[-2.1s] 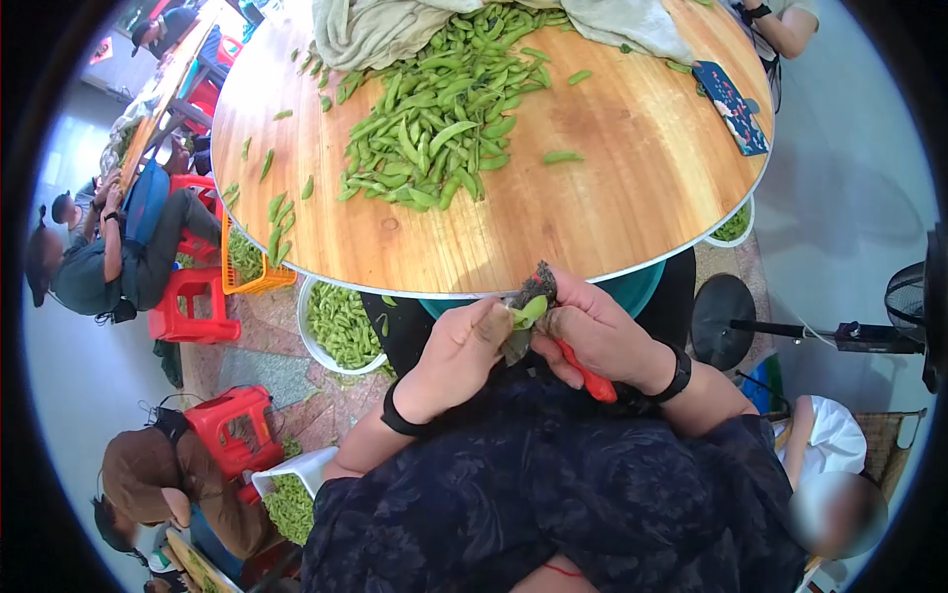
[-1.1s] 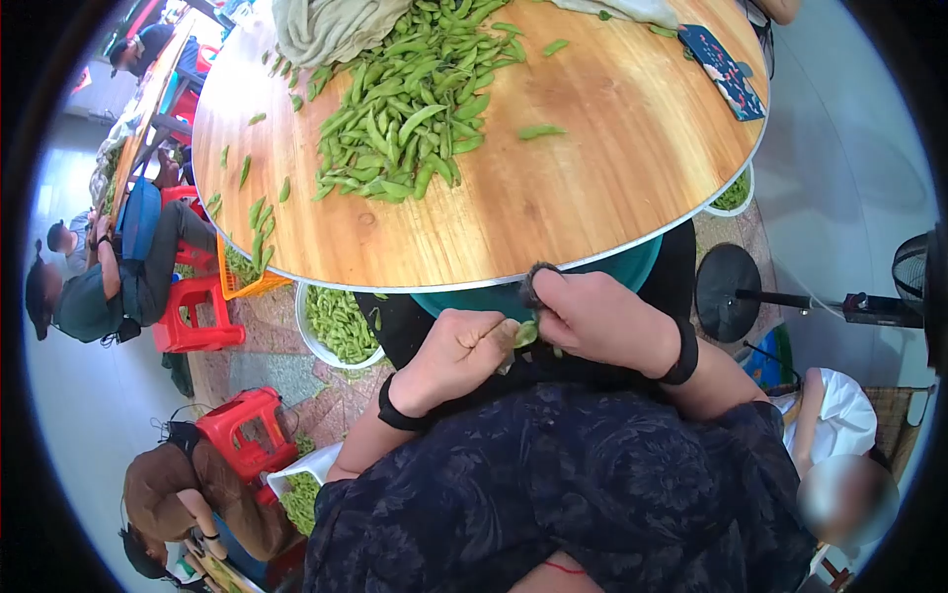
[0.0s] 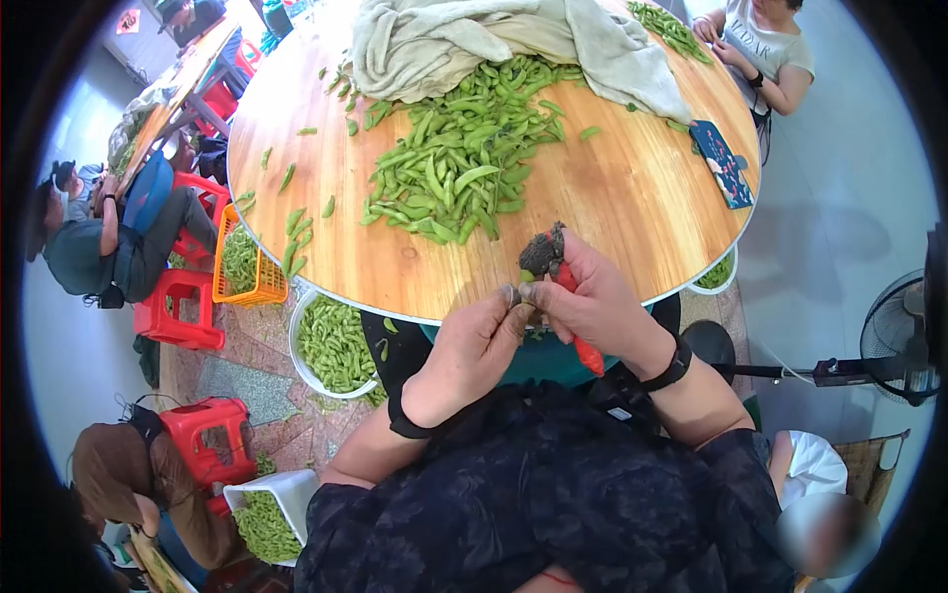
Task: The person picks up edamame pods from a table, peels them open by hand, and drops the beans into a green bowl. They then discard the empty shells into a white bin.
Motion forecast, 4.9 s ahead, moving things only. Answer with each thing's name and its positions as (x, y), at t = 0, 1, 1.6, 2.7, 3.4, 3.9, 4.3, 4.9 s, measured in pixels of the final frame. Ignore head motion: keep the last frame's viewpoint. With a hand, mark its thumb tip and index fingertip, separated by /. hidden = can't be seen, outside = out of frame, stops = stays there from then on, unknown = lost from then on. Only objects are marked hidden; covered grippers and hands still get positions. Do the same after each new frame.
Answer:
red-handled shelling knife wrapped in cloth: (566, 289) (570, 364) (551, 347) (544, 333) (538, 345) (554, 336) (497, 357) (480, 156)
green edamame pod: (526, 282) (538, 358) (531, 363) (526, 344) (528, 369) (527, 366) (494, 388) hidden
left hand: (523, 311)/(523, 321) (527, 367)/(537, 392) (517, 363)/(538, 370) (514, 341)/(524, 362) (519, 376)/(511, 391) (514, 376)/(502, 391) (485, 390)/(471, 404) (410, 346)/(402, 321)
right hand: (533, 286)/(532, 273) (558, 355)/(541, 357) (550, 359)/(534, 355) (540, 352)/(553, 342) (539, 372)/(550, 358) (553, 363)/(567, 351) (520, 384)/(509, 365) (483, 192)/(489, 179)

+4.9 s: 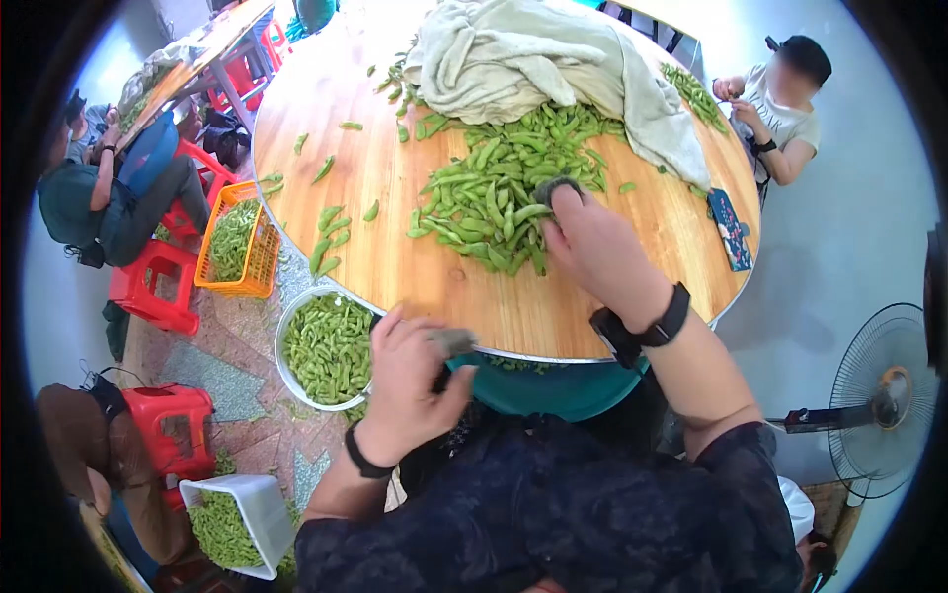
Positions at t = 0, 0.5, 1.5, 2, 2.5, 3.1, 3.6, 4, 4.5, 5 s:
red-handled shelling knife wrapped in cloth: (555, 196) (569, 207) (630, 337) (629, 373) (604, 384) (605, 437) (596, 443) (616, 427) (604, 401) (587, 400)
green edamame pod: hidden hidden (599, 359) (598, 360) (577, 384) (583, 395) (578, 401) (591, 398) (578, 392) (567, 394)
left hand: (465, 368)/(465, 342) (527, 335)/(533, 318) (587, 368)/(597, 359) (584, 377)/(580, 379) (563, 391)/(555, 392) (562, 395)/(566, 400) (565, 403)/(563, 409) (577, 402)/(571, 409) (571, 419)/(566, 400) (568, 418)/(549, 398)
right hand: (552, 230)/(560, 219) (568, 219)/(573, 206) (613, 357)/(618, 344) (621, 366)/(612, 368) (604, 396)/(604, 392) (604, 403)/(600, 409) (594, 407)/(591, 411) (613, 407)/(608, 408) (598, 391)/(592, 396) (585, 397)/(574, 397)

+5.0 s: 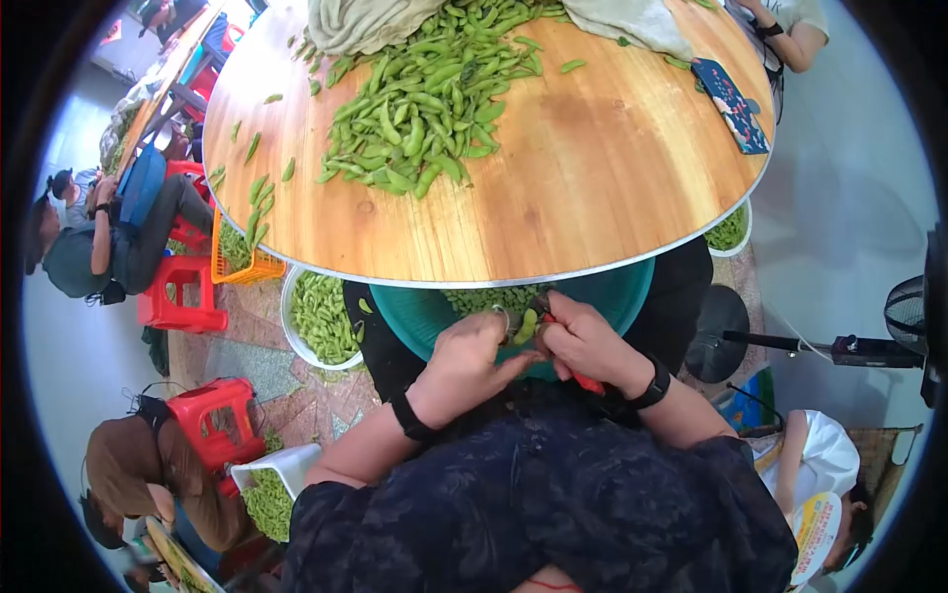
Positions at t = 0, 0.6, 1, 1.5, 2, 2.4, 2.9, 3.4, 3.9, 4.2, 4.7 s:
red-handled shelling knife wrapped in cloth: (554, 332) (539, 305) (530, 309) (558, 290) (571, 295) (548, 297) (539, 310) (539, 300) (380, 166) (436, 205) (509, 264)
green edamame pod: (526, 326) (511, 331) (504, 319) (511, 311) (512, 315) (491, 288) (490, 318) (470, 318) hidden hidden hidden
green edamame pod: hidden hidden hidden hidden hidden hidden hidden hidden hidden (423, 229) (480, 280)
left hand: (532, 356)/(503, 333) (488, 313)/(508, 329) (493, 317)/(515, 277) (503, 324)/(529, 289) (519, 316)/(534, 314) (497, 309)/(507, 276) (486, 330)/(501, 276) (490, 337)/(511, 299) (290, 349)/(247, 325) (350, 295)/(378, 289) (472, 294)/(475, 311)
right hand: (549, 329)/(536, 329) (542, 326)/(554, 323) (534, 337)/(530, 317) (535, 315)/(562, 302) (545, 323)/(566, 298) (518, 322)/(519, 282) (521, 329)/(510, 298) (517, 321)/(514, 303) (401, 176)/(395, 166) (440, 238)/(424, 209) (511, 290)/(513, 273)

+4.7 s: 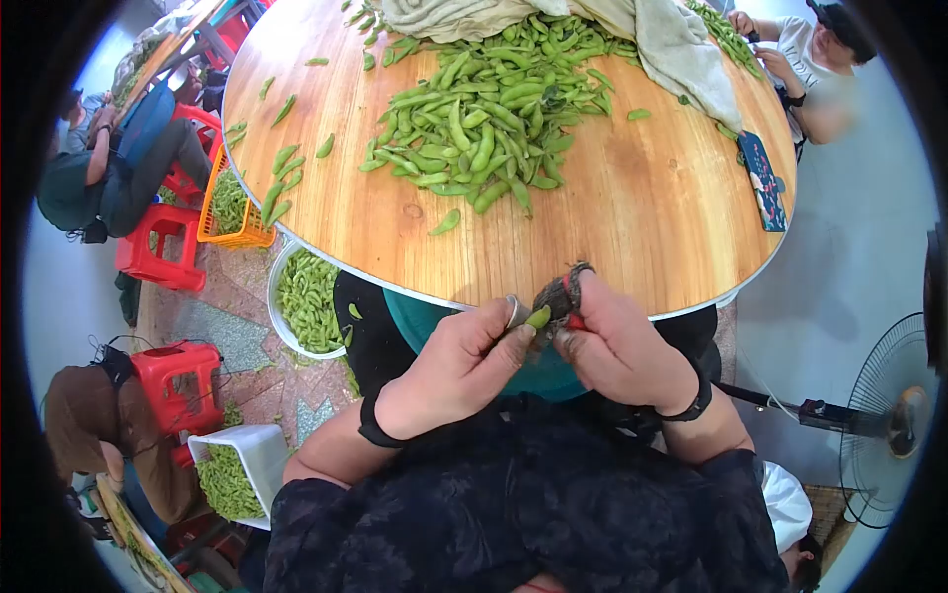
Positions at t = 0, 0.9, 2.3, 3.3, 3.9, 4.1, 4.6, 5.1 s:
red-handled shelling knife wrapped in cloth: (569, 308) (576, 324) (541, 336) (556, 343) (553, 333) (549, 335) stops
green edamame pod: (538, 319) (559, 348) hidden hidden hidden hidden hidden hidden
green edamame pod: (446, 222) (446, 222) (505, 346) (532, 373) (520, 354) (520, 357) (526, 368) (524, 366)
left hand: (529, 332)/(525, 348) (543, 347)/(533, 356) (506, 360)/(505, 363) (531, 369)/(542, 391) (518, 363)/(522, 374) (507, 356)/(512, 353) (516, 365)/(513, 363) (516, 373)/(502, 369)
right hand: (567, 334)/(571, 318) (570, 357)/(580, 334) (536, 358)/(536, 336) (560, 373)/(562, 349) (551, 362)/(562, 342) (548, 359)/(561, 341) (555, 348)/(560, 337) (536, 371)/(551, 344)

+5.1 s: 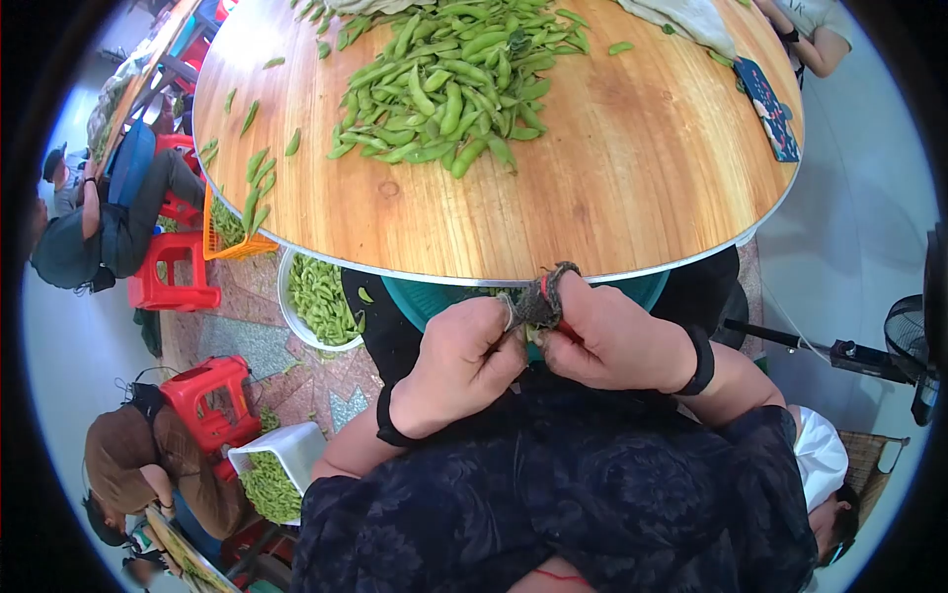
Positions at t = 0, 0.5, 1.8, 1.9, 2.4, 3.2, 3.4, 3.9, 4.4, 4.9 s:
red-handled shelling knife wrapped in cloth: (548, 305) (549, 297) (602, 282) (569, 284) (561, 311) (574, 332) (582, 318) (565, 315) (579, 312) (551, 322)
green edamame pod: (532, 335) (495, 330) hidden hidden hidden hidden hidden hidden hidden hidden
green edamame pod: hidden hidden (509, 286) (522, 301) (536, 324) (548, 347) (559, 330) (536, 336) (539, 326) (533, 332)
left hand: (522, 345)/(505, 343) (476, 344)/(479, 343) (509, 312)/(535, 304) (518, 319)/(537, 324) (534, 344)/(506, 350) (539, 356)/(529, 371) (560, 348)/(546, 362) (541, 355)/(522, 348) (538, 346)/(526, 349) (525, 349)/(515, 350)
right hand: (541, 342)/(554, 310) (553, 327)/(562, 304) (583, 301)/(585, 276) (569, 311)/(581, 301) (562, 339)/(569, 314) (567, 348)/(551, 345) (573, 324)/(558, 323) (560, 339)/(572, 330) (567, 344)/(587, 327) (550, 345)/(564, 333)

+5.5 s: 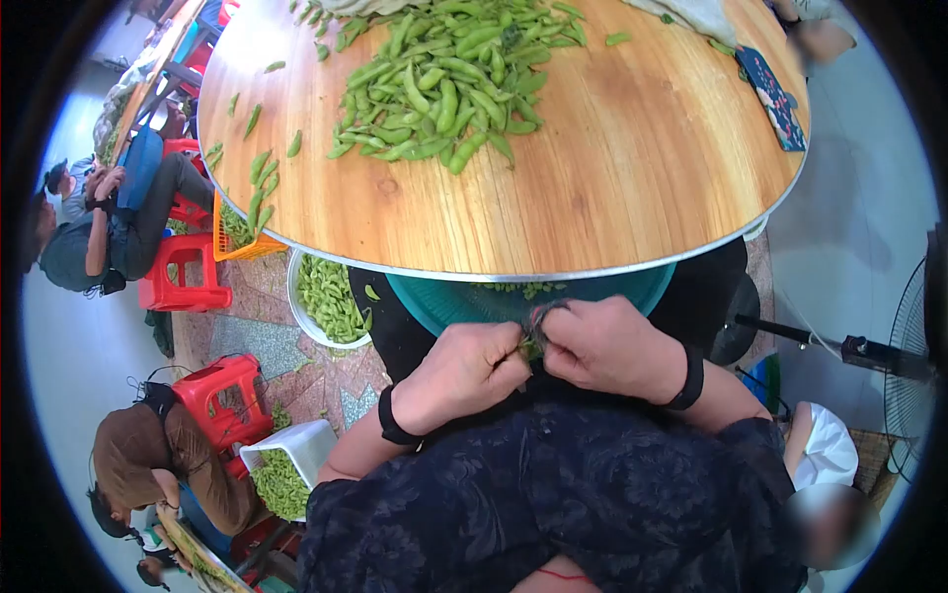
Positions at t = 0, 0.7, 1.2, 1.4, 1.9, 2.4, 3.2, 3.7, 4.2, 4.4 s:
red-handled shelling knife wrapped in cloth: (542, 320) (476, 78) (622, 119) (668, 149) (679, 194) (606, 273) (583, 317) (577, 328) (590, 342) (592, 363)
green edamame pod: (529, 345) (369, 314) (504, 336) (532, 337) hidden hidden hidden hidden hidden hidden
green edamame pod: hidden hidden hidden hidden (618, 154) (523, 264) (540, 321) (556, 347) (557, 337) (547, 345)
left hand: (520, 352)/(512, 354) (361, 330)/(351, 315) (474, 339)/(468, 329) (508, 344)/(482, 344) (315, 321)/(302, 294) (532, 293)/(561, 261) (534, 339)/(538, 331) (556, 367)/(529, 365) (558, 364)/(525, 357) (538, 342)/(535, 373)
right hand: (552, 346)/(561, 338) (492, 102)/(492, 88) (618, 133)/(629, 123) (642, 142)/(636, 129) (655, 166)/(639, 141) (568, 288)/(559, 250) (581, 337)/(582, 318) (576, 348)/(571, 329) (569, 339)/(558, 339) (564, 342)/(560, 346)

